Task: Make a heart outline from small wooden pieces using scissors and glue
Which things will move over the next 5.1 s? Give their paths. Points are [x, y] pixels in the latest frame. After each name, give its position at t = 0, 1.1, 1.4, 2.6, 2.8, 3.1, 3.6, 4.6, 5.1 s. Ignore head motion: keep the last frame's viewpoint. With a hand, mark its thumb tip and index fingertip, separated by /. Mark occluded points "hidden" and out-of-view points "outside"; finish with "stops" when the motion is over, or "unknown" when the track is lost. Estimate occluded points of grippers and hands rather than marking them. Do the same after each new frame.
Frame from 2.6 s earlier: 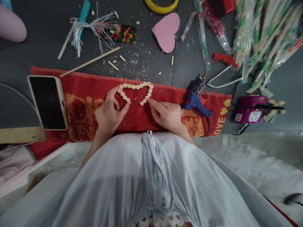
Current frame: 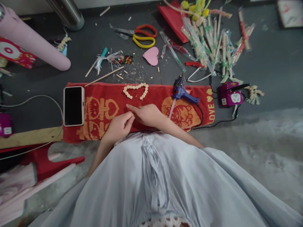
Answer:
long wooden stick: [104, 76] [104, 76] [104, 76] [104, 76] [104, 76] [104, 76] [104, 76] [103, 75] [116, 77]
plastic-wrapped chopsticks: hidden hidden hidden hidden hidden hidden hidden [203, 56] [197, 62]
left hand: [133, 118]/[131, 124] [124, 107]/[125, 102] [125, 105]/[125, 102] [142, 105]/[141, 104] [149, 104]/[147, 104] [155, 104]/[153, 105] [151, 109]/[149, 110] [104, 74]/[106, 77] [112, 79]/[114, 79]
right hand: [135, 114]/[129, 106] [161, 104]/[163, 106] [172, 99]/[172, 98] [190, 93]/[190, 86] [203, 87]/[199, 85] [215, 75]/[211, 78] [215, 67]/[213, 64] [183, 74]/[182, 72] [150, 75]/[148, 70]

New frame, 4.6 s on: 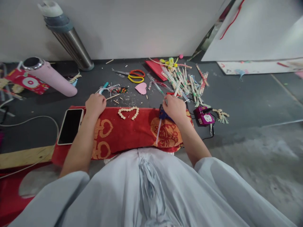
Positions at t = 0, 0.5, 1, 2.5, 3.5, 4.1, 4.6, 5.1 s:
long wooden stick: [104, 101] [115, 103] [116, 119] [101, 121] stops
short wooden stick: [95, 94] [95, 94] [95, 94] [93, 94] [123, 110] [128, 131] [130, 131] [129, 124]
left hand: [105, 100]/[106, 102] [111, 104]/[112, 104] [124, 119]/[125, 120] [106, 95]/[104, 95] [115, 115]/[116, 117] [121, 135]/[121, 137] [122, 135]/[124, 134] [119, 129]/[122, 123]
right hand: [165, 101]/[165, 100] [139, 102]/[138, 99] [136, 118]/[136, 120] [154, 118]/[152, 118] [139, 112]/[137, 108] [136, 128]/[135, 129] [136, 130]/[135, 129] [139, 121]/[138, 123]

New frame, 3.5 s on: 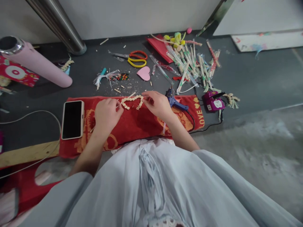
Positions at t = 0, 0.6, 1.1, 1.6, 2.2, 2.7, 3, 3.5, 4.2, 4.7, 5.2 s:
long wooden stick: [111, 110] [111, 110] [111, 110] [111, 110] [111, 110] [111, 110] [107, 110] [108, 108] [107, 104] [109, 101] [115, 95]
short wooden stick: [126, 99] [133, 121] [135, 121] [133, 114] [150, 89] [148, 90] [148, 91] [147, 90] [144, 87] [144, 83] [144, 83]
left hand: [118, 106]/[119, 108] [126, 126]/[126, 128] [128, 126]/[129, 125] [124, 120]/[126, 113] [126, 120]/[127, 117] [119, 118]/[121, 116] [109, 114]/[110, 111] [110, 112]/[111, 112] [109, 111]/[110, 112] [110, 110]/[111, 111] [118, 112]/[121, 111]
right hand: [144, 100]/[141, 96] [142, 118]/[141, 119] [142, 120]/[141, 120] [144, 111]/[143, 112] [159, 93]/[158, 95] [156, 97]/[156, 98] [156, 98]/[156, 99] [155, 97]/[156, 99] [154, 93]/[154, 95] [146, 96]/[145, 97] [134, 102]/[133, 105]

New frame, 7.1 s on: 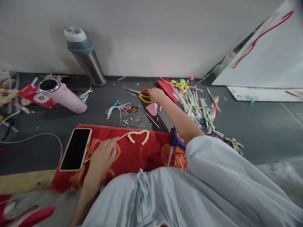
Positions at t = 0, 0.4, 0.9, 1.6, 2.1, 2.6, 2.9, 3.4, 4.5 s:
long wooden stick: [107, 147] [107, 147] [108, 146] [115, 121] [118, 127] [118, 127] [118, 127] [118, 127] [119, 138]
scissors with red and yellow handles: [141, 95] [141, 94] [148, 97] [149, 131] [149, 134] [148, 133] [147, 132] [146, 132] [149, 137]
left hand: [114, 145]/[118, 138] [114, 144]/[118, 137] [115, 144]/[119, 137] [123, 118]/[127, 112] [130, 122]/[133, 117] [130, 122]/[133, 117] [130, 122]/[132, 119] [130, 122]/[133, 117] [134, 128]/[135, 131]
right hand: [152, 96]/[149, 94] [151, 100]/[149, 95] [155, 104]/[155, 97] [145, 148]/[148, 127] [142, 153]/[146, 127] [142, 151]/[144, 129] [141, 145]/[144, 129] [142, 138]/[145, 133] [142, 148]/[148, 137]

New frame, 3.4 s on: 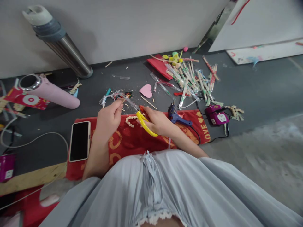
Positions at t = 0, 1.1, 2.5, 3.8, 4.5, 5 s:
long wooden stick: [111, 113] [114, 124] hidden [116, 125] stops
left hand: [121, 106]/[124, 102] [127, 112]/[129, 115] [127, 114]/[129, 122] [128, 115]/[126, 124] [130, 114]/[124, 124] [132, 112]/[126, 123]
right hand: [137, 120]/[141, 116] [138, 129]/[144, 119] [134, 127]/[142, 115] [136, 124]/[142, 117] [139, 122]/[143, 117] [138, 121]/[144, 113]

